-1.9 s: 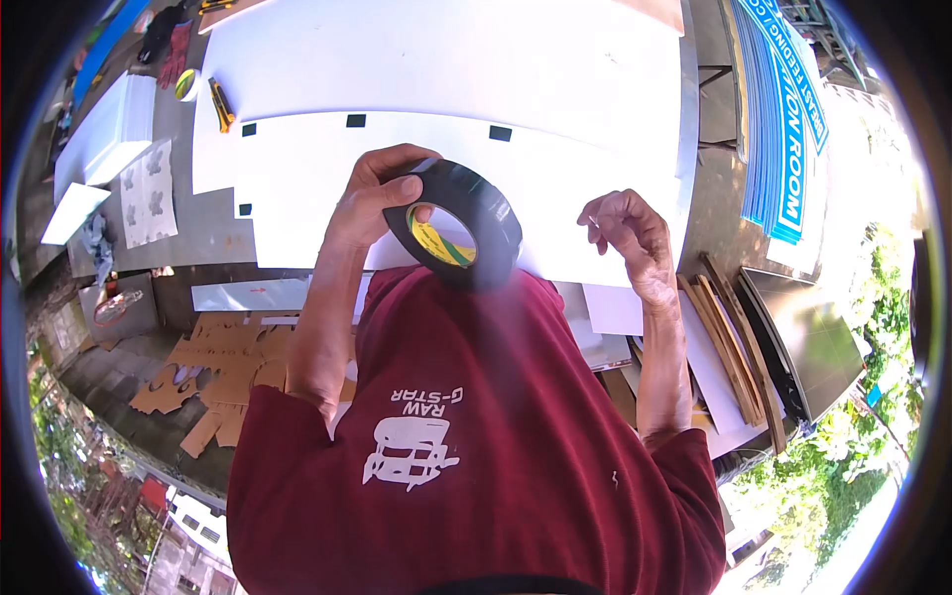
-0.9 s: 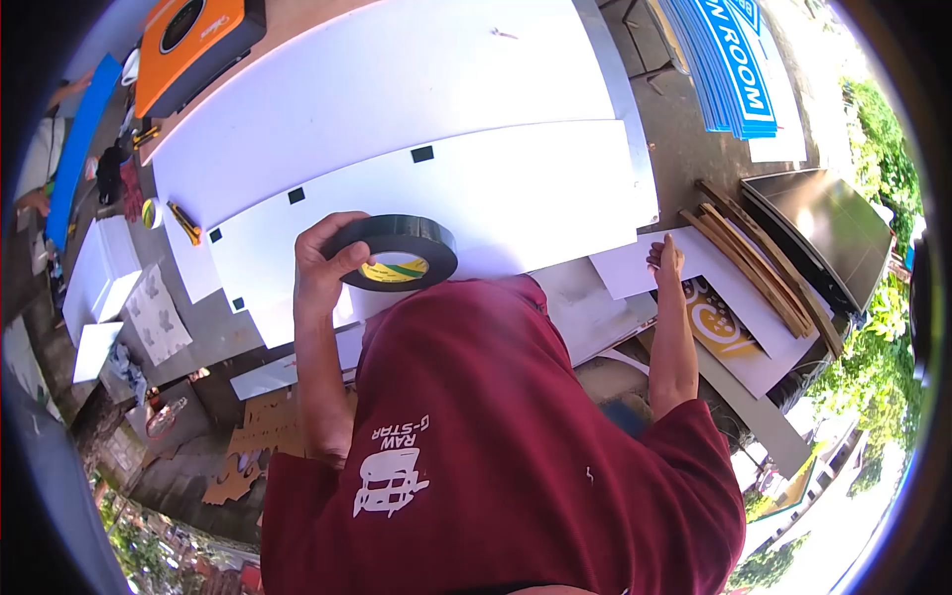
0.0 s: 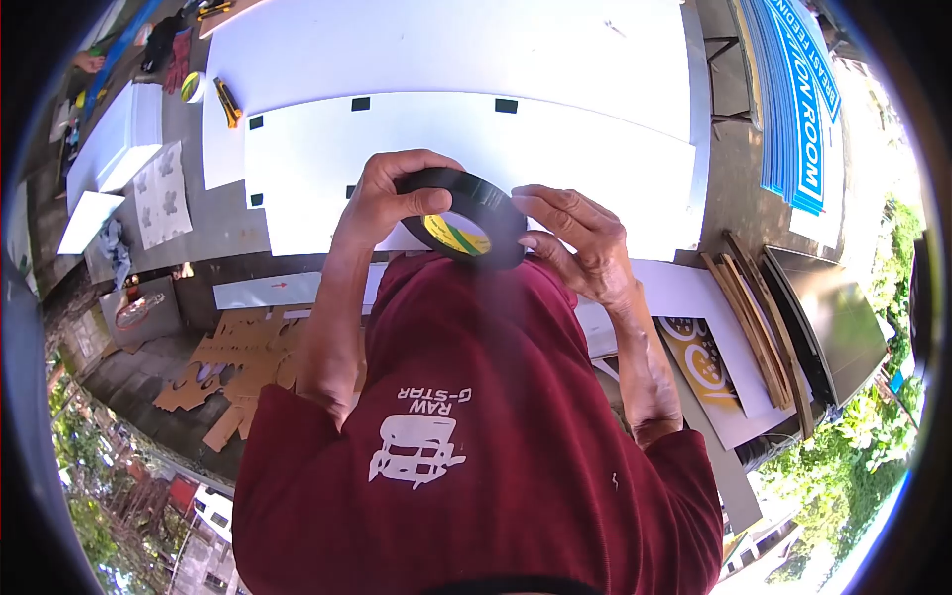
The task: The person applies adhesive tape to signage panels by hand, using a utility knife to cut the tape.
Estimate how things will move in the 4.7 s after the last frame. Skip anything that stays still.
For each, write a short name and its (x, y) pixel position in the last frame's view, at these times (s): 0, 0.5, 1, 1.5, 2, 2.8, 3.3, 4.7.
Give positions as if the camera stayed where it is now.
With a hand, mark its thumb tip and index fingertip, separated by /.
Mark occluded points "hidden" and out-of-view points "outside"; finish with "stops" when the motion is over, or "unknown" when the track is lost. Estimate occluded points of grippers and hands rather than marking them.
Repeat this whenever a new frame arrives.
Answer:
black tape roll: (463, 220) (479, 231) (478, 222) (525, 179) (515, 178) (399, 241) (410, 203) (414, 206)
left hand: (451, 202)/(457, 176) (472, 212)/(480, 189) (472, 198)/(480, 179) (517, 168)/(496, 130) (525, 208)/(514, 146) (448, 231)/(448, 224) (463, 195)/(448, 193) (453, 190)/(448, 190)
right hand: (524, 237)/(520, 202) (543, 228)/(536, 216) (540, 233)/(538, 216) (550, 180)/(556, 178) (556, 168)/(556, 172) (503, 225)/(502, 232) (500, 197)/(503, 202) (489, 196)/(521, 199)

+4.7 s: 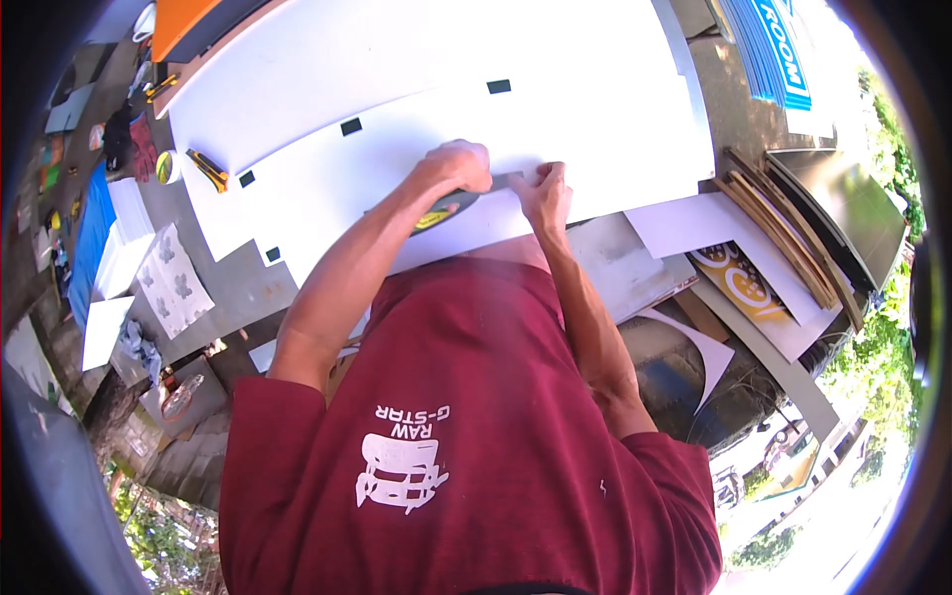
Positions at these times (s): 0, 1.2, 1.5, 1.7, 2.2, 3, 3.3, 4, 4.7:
black tape roll: (440, 211) (444, 226) (450, 230) (444, 234) (440, 232) (432, 227) (433, 226) (360, 222) (493, 130)
yellow and black utility knife: (208, 171) (208, 171) (208, 167) (206, 171) (202, 147) (529, 205) (525, 207) (528, 179) (616, 159)
left hand: (477, 184)/(470, 185) (511, 163)/(514, 152) (516, 174)/(518, 163) (517, 198)/(519, 188) (497, 179)/(497, 172) (478, 184)/(470, 189) (480, 183)/(473, 190) (420, 195)/(413, 193) (554, 129)/(544, 120)
right hand: (511, 179)/(542, 175) (214, 174)/(229, 146) (211, 175)/(214, 155) (210, 174)/(215, 145) (199, 165)/(205, 139) (529, 218)/(535, 188) (527, 221)/(531, 193) (504, 180)/(526, 198) (589, 130)/(593, 133)

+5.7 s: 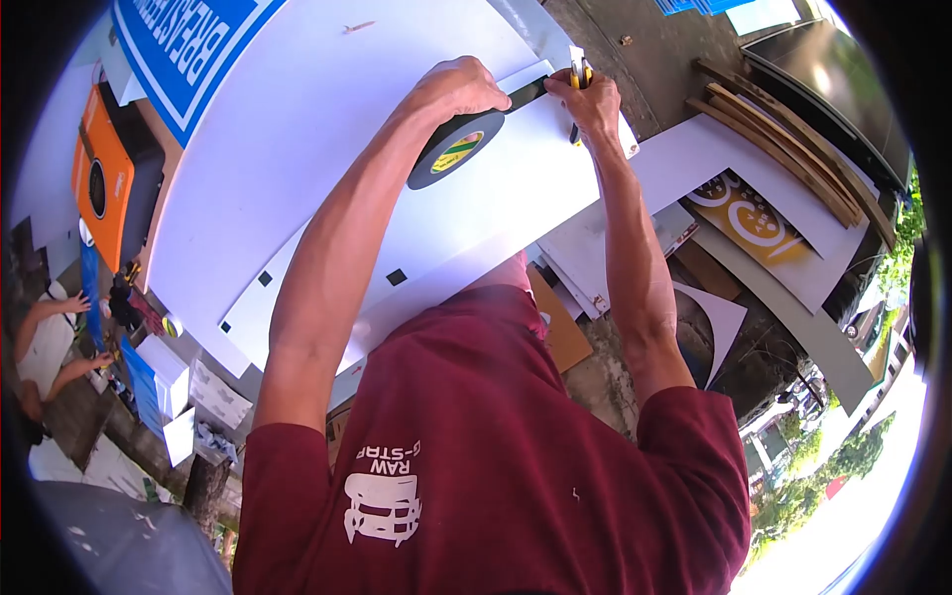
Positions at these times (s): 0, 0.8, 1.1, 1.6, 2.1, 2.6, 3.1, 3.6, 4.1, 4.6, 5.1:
black tape roll: (455, 149) (455, 133) (456, 132) (455, 131) (456, 132) (457, 137) (429, 149) (407, 205) (458, 303) (515, 224) (516, 221)
yellow and black utility knife: (579, 86) (569, 72) (572, 74) (574, 73) (565, 95) (606, 134) (577, 86) (558, 173) (585, 284) (618, 197) (615, 184)
left hand: (504, 107)/(493, 102) (500, 87)/(489, 86) (501, 86)/(482, 88) (500, 86)/(483, 84) (502, 88)/(483, 80) (500, 90)/(493, 86) (481, 107)/(473, 105) (456, 181)/(448, 174) (518, 276)/(507, 265) (562, 197)/(545, 184) (562, 193)/(544, 179)
right hand: (548, 84)/(556, 82) (546, 74)/(555, 73) (540, 76)/(575, 67) (545, 70)/(575, 73) (545, 91)/(562, 91) (577, 122)/(588, 119) (541, 86)/(576, 86) (512, 140)/(514, 136) (559, 258)/(566, 253) (596, 185)/(602, 181) (595, 177)/(603, 175)

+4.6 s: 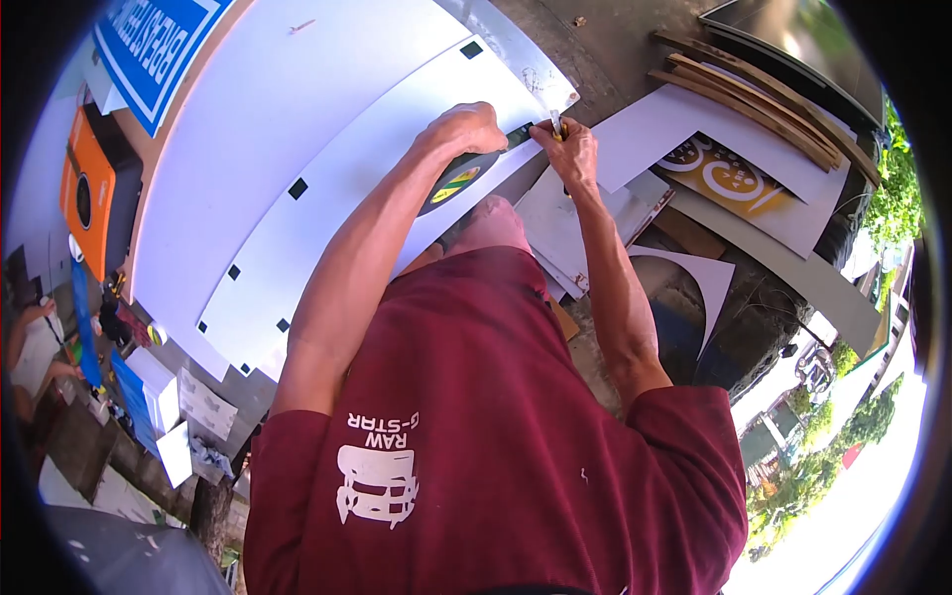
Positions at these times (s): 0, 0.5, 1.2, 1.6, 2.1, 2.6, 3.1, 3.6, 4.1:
black tape roll: (457, 180) (458, 179) (459, 175) (463, 175) (460, 177) (459, 177) (450, 183) (417, 203) (260, 90)
yellow and black utility knife: (561, 141) (558, 131) (561, 127) (559, 128) (558, 158) (552, 163) (583, 174) (554, 143) (571, 127)
left hand: (496, 143)/(482, 137) (495, 139)/(480, 133) (492, 139)/(483, 134) (495, 140)/(485, 134) (492, 142)/(483, 134) (490, 140)/(482, 134) (489, 148)/(482, 143) (443, 158)/(438, 150) (281, 81)/(266, 64)
right hand: (534, 132)/(542, 129) (535, 127)/(545, 126) (534, 126)/(556, 123) (524, 132)/(557, 125) (536, 152)/(555, 143) (529, 154)/(546, 150) (556, 165)/(573, 167) (519, 137)/(551, 126) (555, 122)/(571, 111)

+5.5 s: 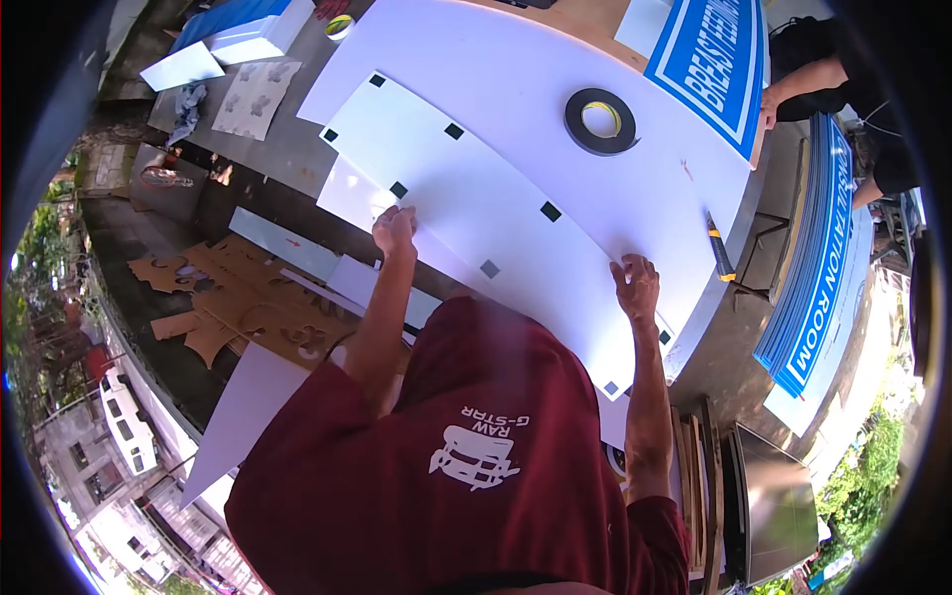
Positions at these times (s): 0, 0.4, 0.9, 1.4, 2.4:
consultation room sign panel with white back: (488, 220) (494, 220) (482, 233) (476, 248) (638, 185)
left hand: (411, 208)/(400, 207) (413, 208)/(403, 207) (421, 181)/(434, 195) (434, 268)/(433, 255) (637, 328)/(629, 304)
right hand: (614, 264)/(625, 262) (610, 253)/(616, 256) (599, 291)/(603, 287) (563, 346)/(565, 330) (676, 468)/(675, 447)

